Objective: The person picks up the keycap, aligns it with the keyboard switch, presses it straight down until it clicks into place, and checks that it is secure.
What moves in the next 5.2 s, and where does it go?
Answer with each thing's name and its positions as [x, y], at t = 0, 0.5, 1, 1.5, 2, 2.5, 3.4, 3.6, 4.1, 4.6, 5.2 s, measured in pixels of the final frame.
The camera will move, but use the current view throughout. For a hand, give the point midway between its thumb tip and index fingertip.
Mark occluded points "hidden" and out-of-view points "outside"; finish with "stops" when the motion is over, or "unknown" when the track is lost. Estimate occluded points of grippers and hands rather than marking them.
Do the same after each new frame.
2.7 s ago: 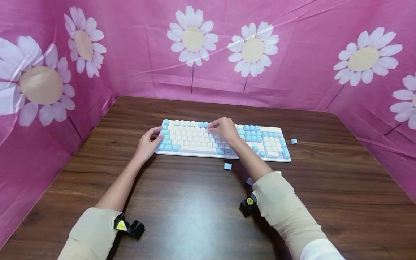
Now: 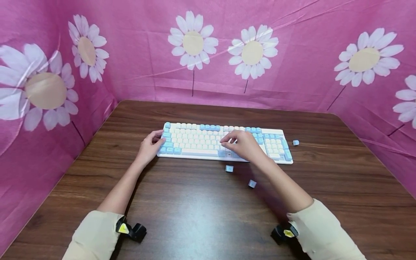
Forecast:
light blue keycap: [229, 168] [229, 168] [229, 168] [229, 168] [229, 168] [228, 165] [230, 152] stops
right hand: [226, 144] [232, 155] [234, 165] [232, 170] [232, 170] [232, 166] [234, 153] stops

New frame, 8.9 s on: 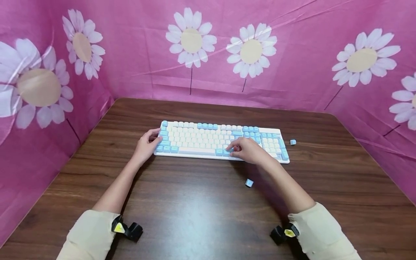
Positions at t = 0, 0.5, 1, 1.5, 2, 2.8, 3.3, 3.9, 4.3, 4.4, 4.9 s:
light blue keycap: [249, 183] [249, 183] [249, 183] [249, 183] [250, 182] [252, 179] [251, 177] [251, 176] [250, 174] [250, 173] [253, 164]
right hand: [232, 153] [242, 153] [251, 171] [253, 182] [254, 186] [254, 181] [257, 176] [256, 178] [255, 177] [256, 176] [259, 166]

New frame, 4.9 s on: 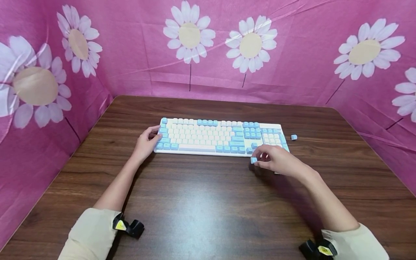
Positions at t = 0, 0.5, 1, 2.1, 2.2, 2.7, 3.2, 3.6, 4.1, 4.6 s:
light blue keycap: [254, 160] [258, 149] [256, 149] stops
right hand: [260, 162] [264, 151] [263, 150] [262, 151] stops

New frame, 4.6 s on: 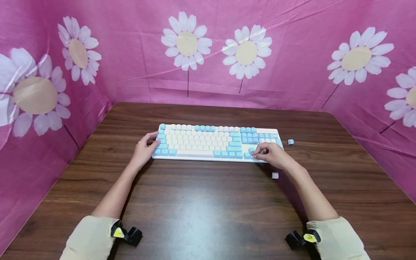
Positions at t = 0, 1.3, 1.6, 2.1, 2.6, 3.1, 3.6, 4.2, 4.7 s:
right hand: [259, 157] [262, 153] [266, 153] [276, 162] [281, 174] [279, 177] stops

